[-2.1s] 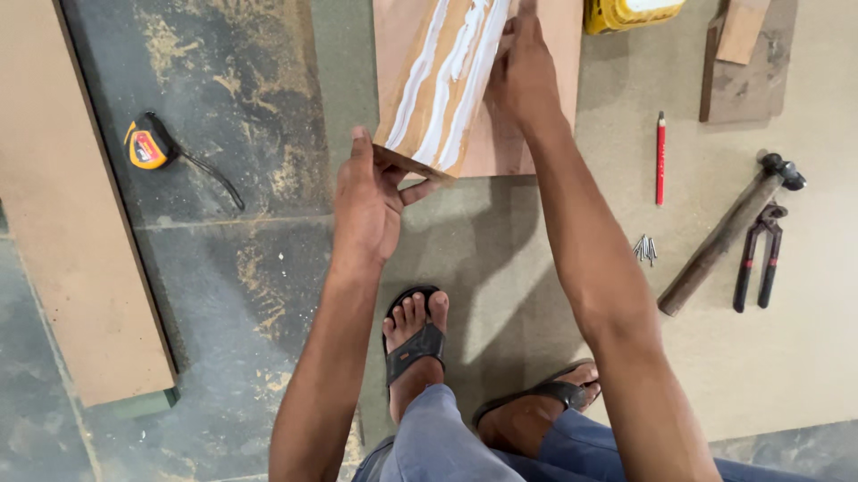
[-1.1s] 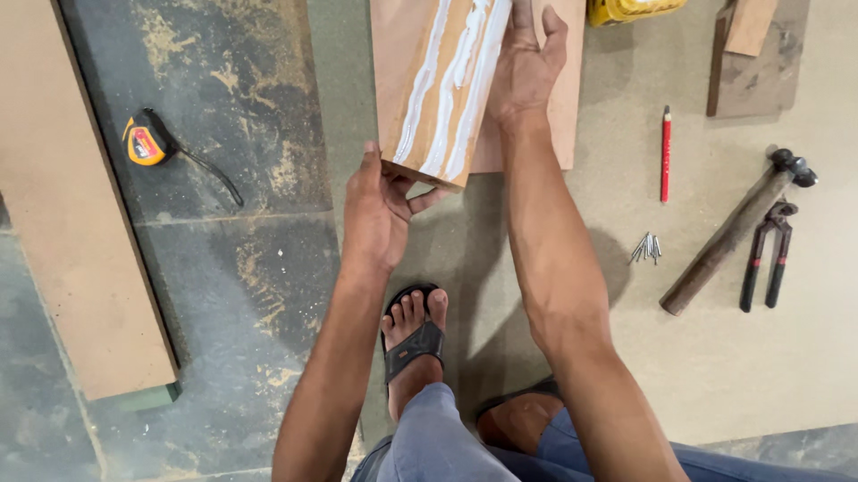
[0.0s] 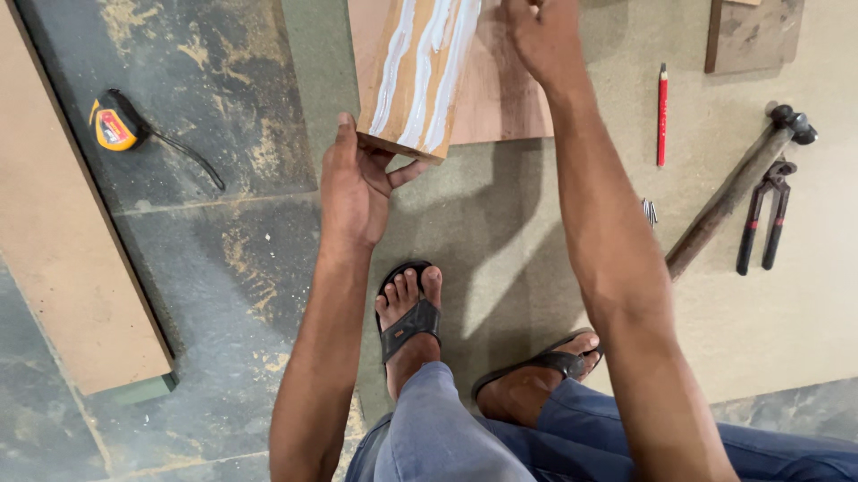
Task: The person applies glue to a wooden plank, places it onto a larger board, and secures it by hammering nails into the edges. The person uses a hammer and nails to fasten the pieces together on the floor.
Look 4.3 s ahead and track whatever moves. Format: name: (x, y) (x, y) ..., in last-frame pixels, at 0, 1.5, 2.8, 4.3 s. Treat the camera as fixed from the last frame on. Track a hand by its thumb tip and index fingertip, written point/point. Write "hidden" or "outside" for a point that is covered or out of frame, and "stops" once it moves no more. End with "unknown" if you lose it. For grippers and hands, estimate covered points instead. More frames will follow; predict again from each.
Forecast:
wooden plank with glue stripes: (422, 56) (460, 18) outside (364, 84)
yellow power saw with wooden base board: (753, 33) (753, 33) outside outside
left hand: (341, 116)/(393, 110) (394, 107)/(428, 97) (403, 101)/(442, 95) (256, 201)/(279, 182)

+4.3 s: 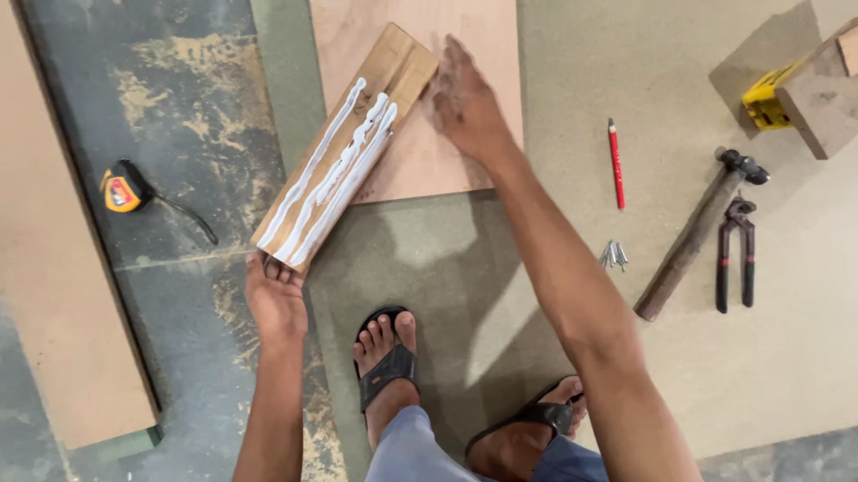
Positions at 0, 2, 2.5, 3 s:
wooden plank with glue stripes: (346, 150) (447, 210) (444, 186) (528, 155)
left hand: (250, 255)/(272, 237) (362, 259)/(332, 190) (352, 222)/(319, 153) (360, 207)/(326, 134)

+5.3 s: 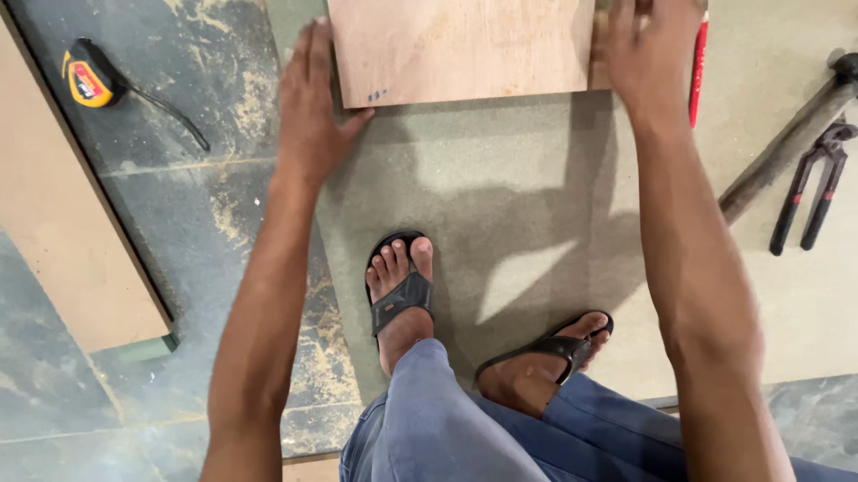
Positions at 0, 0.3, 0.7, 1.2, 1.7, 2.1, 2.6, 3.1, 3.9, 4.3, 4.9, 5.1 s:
wooden plank with glue stripes: (602, 56) (626, 15) (615, 24) (617, 15) (618, 14) (619, 14) (629, 7) outside (638, 10) stops
large plywood board: (463, 47) (464, 18) (465, 16) (464, 26) (465, 33) (466, 33) outside outside outside stops
ball-peen hammer: (791, 145) (791, 145) (791, 145) (791, 145) (791, 145) (791, 145) (791, 145) (791, 145) (791, 145) (791, 145) (849, 185) (830, 164)
left hand: (374, 117)/(321, 28) (364, 100)/(352, 51) (367, 100)/(355, 49) (365, 101)/(357, 49) (365, 104)/(354, 55) (368, 105)/(360, 57) (368, 85)/(364, 33) (374, 68)/(369, 19) (370, 60)/(365, 20) (643, 89)/(638, 77) (712, 217)/(719, 202) (725, 197)/(745, 182)
right hand: (627, 11)/(628, 4) (586, 84)/(591, 42) (572, 88)/(581, 59) (573, 84)/(584, 59) (578, 90)/(593, 55) (578, 93)/(590, 67) (590, 80)/(602, 55) (593, 67)/(604, 38) (702, 117)/(713, 42) (831, 188)/outside (827, 204)/outside (812, 184)/(822, 174)

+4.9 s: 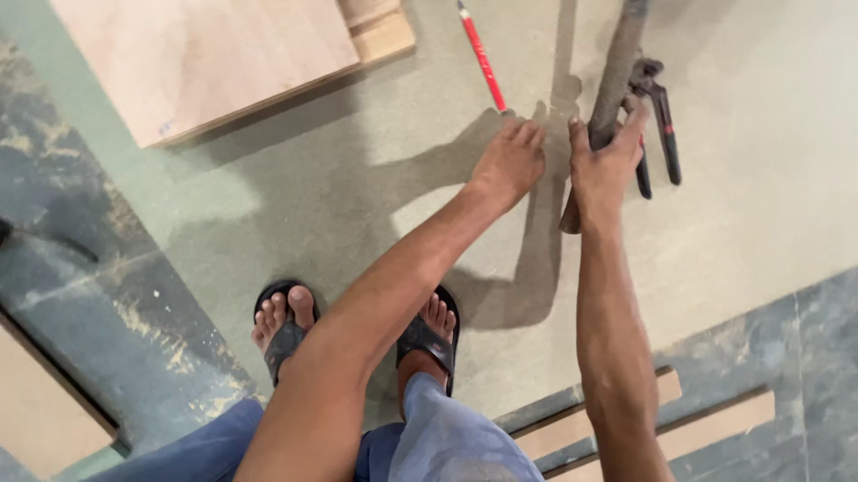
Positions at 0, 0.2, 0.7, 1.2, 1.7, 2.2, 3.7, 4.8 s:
large plywood board: (208, 54) (208, 54) (208, 54) (208, 54) (208, 54) (208, 54) (208, 54) (222, 82)
ball-peen hammer: (609, 94) (586, 83) (411, 67) (411, 71) (411, 70) (404, 65) (417, 153) (401, 192)
left hand: (522, 168)/(527, 153) (501, 147)/(511, 128) (324, 47)/(317, 40) (322, 43)/(317, 38) (330, 47)/(323, 40) (327, 49)/(321, 43) (275, 71)/(263, 50) (124, 113)/(130, 133)
right hand: (577, 117)/(623, 93) (548, 106)/(561, 94) (412, 114)/(430, 93) (415, 127)/(433, 104) (417, 127)/(432, 99) (408, 129)/(424, 103) (417, 200)/(435, 175) (336, 71)/(327, 56)

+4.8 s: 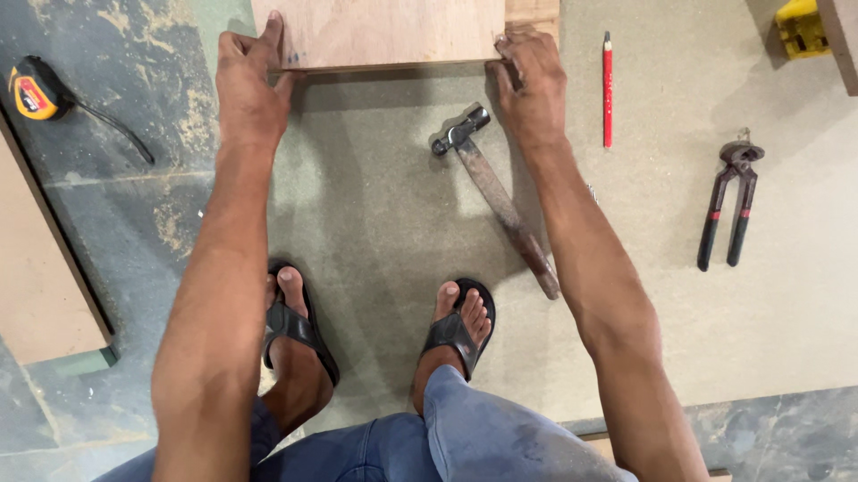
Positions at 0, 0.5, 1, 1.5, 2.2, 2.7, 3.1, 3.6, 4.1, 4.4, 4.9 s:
wooden plank with glue stripes: (532, 13) (515, 25) outside outside (531, 3) (534, 9) (532, 6) (528, 6) stops
large plywood board: (389, 32) (381, 50) (371, 16) outside outside (367, 3) (366, 8) (367, 17) (370, 26) (371, 25) (373, 32)
left hand: (273, 25)/(264, 47) (290, 77)/(276, 23) (283, 76)/(282, 19) (288, 73)/(279, 17) (290, 76)/(276, 17) (290, 78)/(279, 19) (288, 77)/(277, 16) (290, 82)/(278, 25) (287, 80)/(280, 22) (286, 82)/(272, 21) (279, 80)/(274, 25)
right hand: (494, 62)/(499, 46) (490, 67)/(503, 41) (497, 65)/(502, 31) (494, 69)/(505, 31) (483, 78)/(495, 38) (492, 68)/(502, 56) stops

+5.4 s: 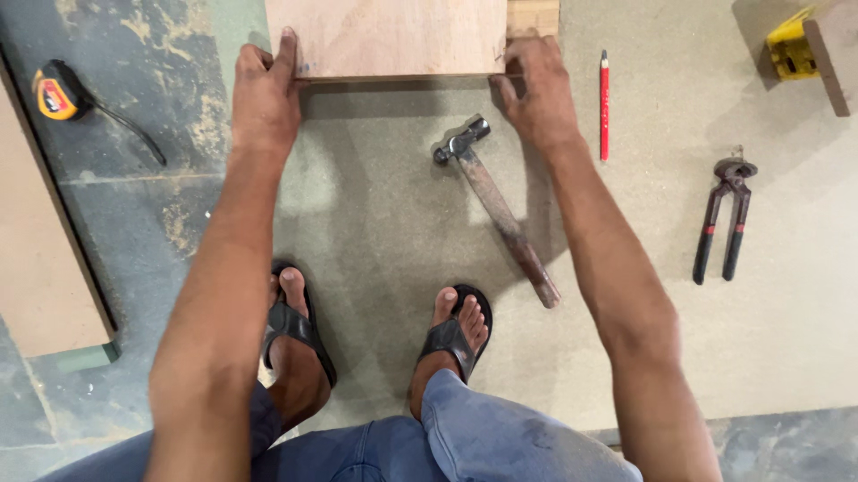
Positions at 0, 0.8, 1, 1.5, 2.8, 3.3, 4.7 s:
wooden plank with glue stripes: (532, 19) (517, 38) (519, 39) (547, 40) stops
large plywood board: (391, 37) (393, 39) (394, 38) (394, 39) outside outside (392, 18)
ball-peen hammer: (499, 210) (499, 210) (499, 210) (499, 210) (554, 124) (601, 137) (573, 125)
left hand: (295, 80)/(292, 26) (296, 80)/(291, 24) (297, 79)/(293, 23) (298, 79)/(295, 23) (300, 64)/(297, 10) (302, 63)/(301, 13) (292, 63)/(294, 13)
right hand: (495, 78)/(509, 53) (499, 89)/outside (494, 92)/outside (504, 87)/(540, 29) (546, 177)/(571, 168) (557, 176)/(586, 168) (530, 173)/(557, 158)

